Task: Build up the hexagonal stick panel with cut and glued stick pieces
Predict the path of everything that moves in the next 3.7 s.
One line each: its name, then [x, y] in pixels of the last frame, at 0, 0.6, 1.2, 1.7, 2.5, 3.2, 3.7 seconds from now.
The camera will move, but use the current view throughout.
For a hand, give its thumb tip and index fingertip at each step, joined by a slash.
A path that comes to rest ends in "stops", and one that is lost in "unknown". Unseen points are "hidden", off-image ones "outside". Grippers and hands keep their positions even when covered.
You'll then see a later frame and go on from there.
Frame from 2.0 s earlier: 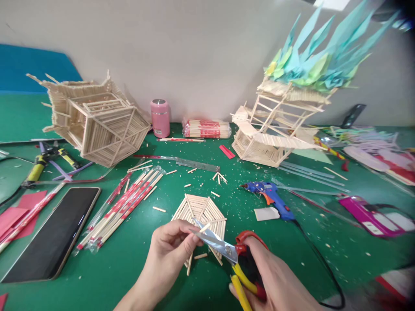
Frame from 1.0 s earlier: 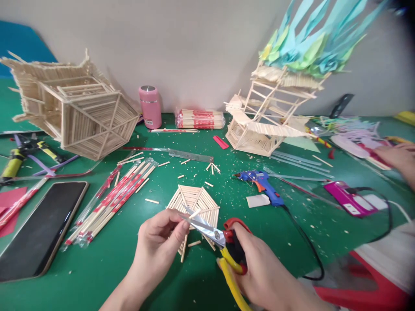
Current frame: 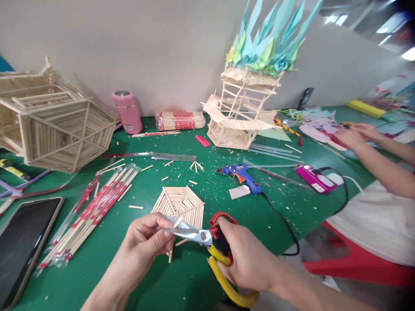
long wooden stick: [172, 229] [175, 222] [178, 223] [179, 227] [178, 232] [178, 224] [179, 227]
left hand: [174, 228]/[174, 234] [178, 223]/[178, 229] [181, 223]/[179, 232] [182, 226]/[182, 234] [180, 232]/[178, 241] [181, 223]/[184, 230] [182, 226]/[183, 234]

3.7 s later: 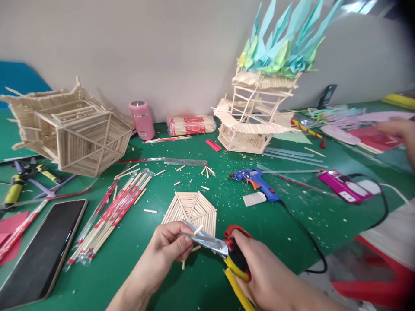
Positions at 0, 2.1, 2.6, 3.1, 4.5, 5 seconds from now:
red and yellow scissors: [228, 250] [233, 201] stops
long wooden stick: [193, 234] hidden hidden [172, 260] [127, 226] [127, 226]
short wooden stick piece: hidden hidden hidden [269, 299] [190, 237] [193, 236]

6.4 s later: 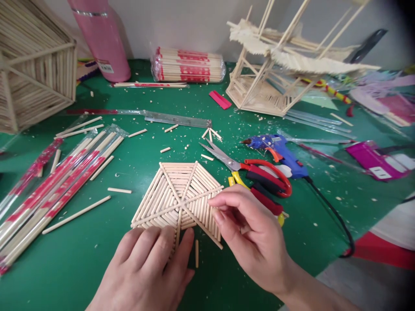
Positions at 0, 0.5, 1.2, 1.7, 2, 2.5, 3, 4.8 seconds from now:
blue hot glue gun: [279, 149] [279, 149] [279, 149] [279, 149] [279, 149] [273, 146] [274, 146] [266, 239]
short wooden stick piece: hidden hidden [191, 261] hidden hidden hidden hidden [188, 244]
left hand: [181, 260]/[188, 233] [183, 261]/[190, 230] [184, 268]/[187, 257] [182, 254]/[192, 251] unknown
right hand: [218, 216]/[210, 208] [213, 217]/[205, 210] [197, 256]/[199, 262] [271, 175]/[264, 167] [291, 153]/[295, 146] [282, 155]/[284, 148] [285, 156]/[286, 148] [267, 263]/[263, 237]

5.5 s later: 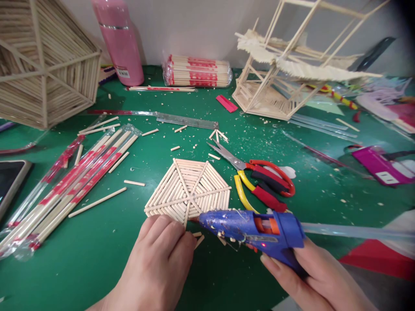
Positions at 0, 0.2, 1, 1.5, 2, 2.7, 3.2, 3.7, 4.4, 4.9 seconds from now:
blue hot glue gun: [258, 232] [258, 232] [263, 229] [261, 230] [267, 229] [275, 230] [275, 232] [278, 230] [274, 233] [274, 229]
right hand: [266, 260]/[258, 234] [266, 256]/[255, 229] [271, 260]/[260, 227] [267, 257]/[257, 233] [273, 257]/[263, 232] [281, 260]/[271, 234] [283, 265]/[274, 238] [285, 263]/[274, 232] [280, 263]/[270, 232] [280, 264]/[271, 231]

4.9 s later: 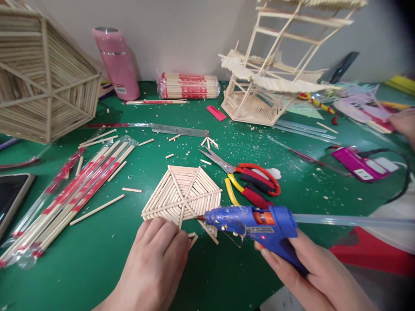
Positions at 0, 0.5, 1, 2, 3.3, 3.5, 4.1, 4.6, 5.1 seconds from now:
blue hot glue gun: [258, 225] [268, 204] [267, 191] [262, 192] stops
left hand: [183, 240]/[191, 244] [186, 234]/[186, 249] [187, 234]/[187, 246] [189, 217]/[189, 226] [189, 221]/[194, 227] [189, 221]/[196, 226] [188, 220]/[195, 227] [188, 221]/[193, 226] [179, 232]/[185, 231]
right hand: [268, 258]/[259, 228] [271, 233]/[260, 217] [275, 212]/[259, 211] [269, 216]/[264, 224] [265, 216]/[258, 224] [263, 216]/[255, 220] [263, 216]/[257, 224] [260, 216]/[255, 223] [262, 216]/[264, 229]

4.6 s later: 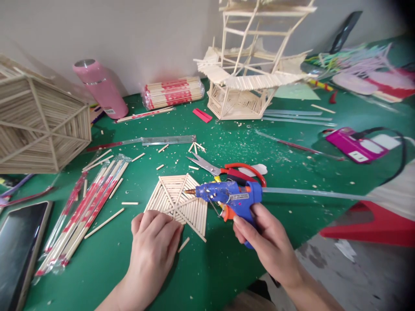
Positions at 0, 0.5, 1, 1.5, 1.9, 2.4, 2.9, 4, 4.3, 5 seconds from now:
blue hot glue gun: [235, 195] [236, 195] [235, 195] [235, 195] [235, 195] [235, 196] [235, 195] [253, 180] [253, 180] [275, 145]
left hand: [177, 226]/[183, 229] [169, 236]/[174, 235] [171, 239]/[177, 236] [174, 224]/[173, 229] [174, 225]/[174, 228] [176, 224]/[173, 228] [177, 225]/[173, 227] [177, 221]/[184, 225] [177, 220]/[184, 224] [153, 227]/[152, 215]
right hand: [236, 216]/[235, 222] [237, 217]/[241, 227] [236, 217]/[241, 228] [235, 216]/[240, 228] [236, 217]/[240, 227] [236, 218]/[240, 228] [236, 217]/[239, 227] [251, 200]/[249, 199] [252, 199]/[248, 198] [274, 159]/[270, 162]

